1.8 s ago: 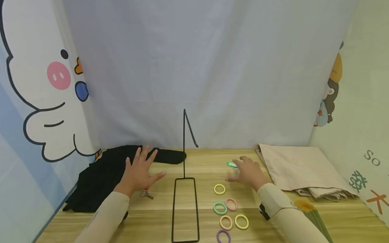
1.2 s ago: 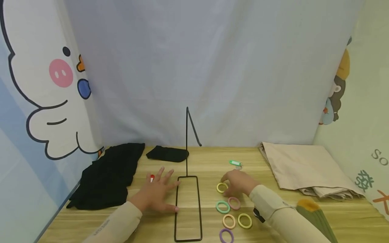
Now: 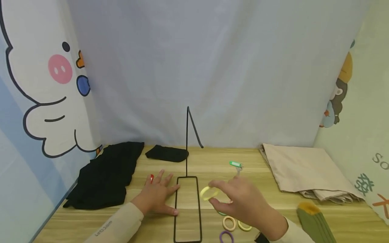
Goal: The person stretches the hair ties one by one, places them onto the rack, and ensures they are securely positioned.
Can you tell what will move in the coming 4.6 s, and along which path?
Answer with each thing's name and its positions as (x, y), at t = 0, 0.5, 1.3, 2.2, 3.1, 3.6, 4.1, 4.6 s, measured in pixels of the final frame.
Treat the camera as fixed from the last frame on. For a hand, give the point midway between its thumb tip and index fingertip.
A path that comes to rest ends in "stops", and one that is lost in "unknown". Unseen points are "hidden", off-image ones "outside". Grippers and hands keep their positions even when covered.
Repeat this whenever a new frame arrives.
small yellow hair tie: (209, 193) (203, 142) (195, 134) stops
pink hair tie: (234, 205) (234, 205) (234, 205) (233, 203) (210, 184) (203, 151) (195, 138) (195, 138)
right hand: (206, 187) (202, 143) (216, 172) (231, 202) (206, 182) (202, 149) (201, 155) (207, 171)

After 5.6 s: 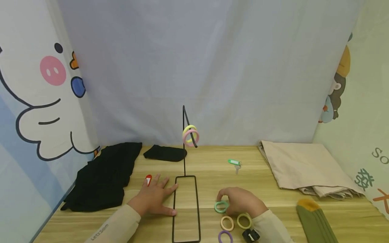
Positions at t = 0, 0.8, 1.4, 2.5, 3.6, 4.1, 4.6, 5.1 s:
mint green hair tie: (221, 207) (210, 200) (196, 195) (192, 140) stops
yellow hair tie: (244, 221) (244, 221) (244, 221) (244, 221) (244, 221) (243, 221) (237, 216) (224, 203)
right hand: (218, 204) (206, 196) (194, 189) (202, 156) (228, 204) (240, 216) (236, 212) (219, 201)

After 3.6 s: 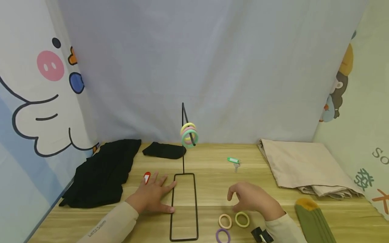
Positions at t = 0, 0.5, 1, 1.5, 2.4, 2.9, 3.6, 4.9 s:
yellow hair tie: (242, 219) (241, 219) (235, 215) (222, 201) (200, 183) (194, 152) (191, 141) (191, 141)
right hand: (226, 202) (238, 214) (234, 211) (218, 199) (198, 180) (192, 149) (199, 162) (218, 212)

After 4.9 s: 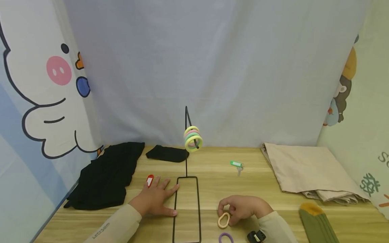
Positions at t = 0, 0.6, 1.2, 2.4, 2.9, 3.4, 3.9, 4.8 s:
peach hair tie: (224, 220) (207, 197) (203, 163) (195, 146) stops
purple hair tie: (226, 239) (226, 239) (226, 239) (226, 239) (226, 239) (226, 240) (223, 234) (196, 202)
right hand: (221, 215) (204, 194) (202, 162) (199, 179) (211, 213) (220, 232) (218, 228) (195, 198)

